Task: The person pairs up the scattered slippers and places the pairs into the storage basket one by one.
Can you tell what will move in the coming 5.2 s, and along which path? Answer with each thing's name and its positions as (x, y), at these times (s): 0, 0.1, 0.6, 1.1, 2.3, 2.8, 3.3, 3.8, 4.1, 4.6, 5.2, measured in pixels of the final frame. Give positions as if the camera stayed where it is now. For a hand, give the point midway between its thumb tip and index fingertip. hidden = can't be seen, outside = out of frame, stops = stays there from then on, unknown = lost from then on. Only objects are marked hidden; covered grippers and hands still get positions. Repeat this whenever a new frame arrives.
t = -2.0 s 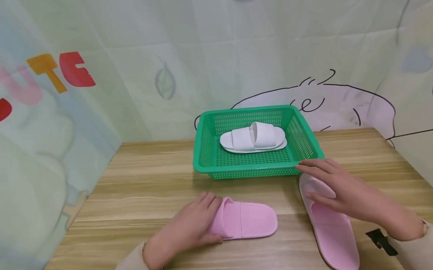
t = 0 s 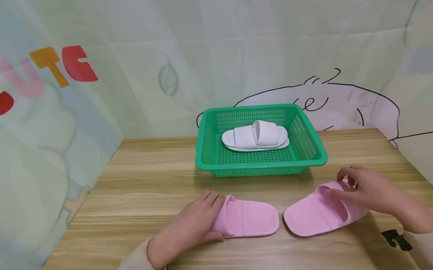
pink slipper: (239, 218) (239, 218) (239, 218) (238, 219) (243, 217) (242, 217) (242, 220) (244, 219) (248, 220) (253, 223) (256, 224)
pink slipper: (326, 211) (326, 211) (326, 211) (324, 211) (315, 204) (305, 212) (293, 218) (287, 217) (284, 218) (283, 222) (280, 221)
left hand: (216, 216) (216, 216) (216, 216) (217, 215) (222, 215) (230, 215) (237, 216) (241, 214) (244, 216) (247, 219) (250, 220)
right hand: (322, 189) (323, 191) (323, 192) (328, 205) (320, 206) (310, 211) (299, 216) (292, 214) (286, 217) (276, 223) (272, 227)

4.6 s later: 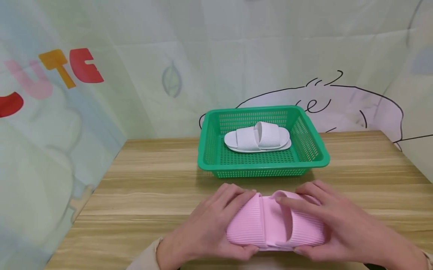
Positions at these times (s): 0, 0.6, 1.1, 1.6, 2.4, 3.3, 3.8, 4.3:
pink slipper: (254, 223) (257, 223) (259, 225) (260, 223) (272, 210) (273, 148) (264, 138) (256, 147)
pink slipper: (284, 221) (281, 221) (280, 223) (283, 222) (295, 210) (294, 149) (282, 137) (271, 146)
left hand: (248, 219) (251, 219) (254, 222) (253, 220) (221, 196) (216, 192) stops
right hand: (276, 222) (272, 226) (270, 228) (275, 226) (293, 214) (294, 152) (278, 139) (266, 146)

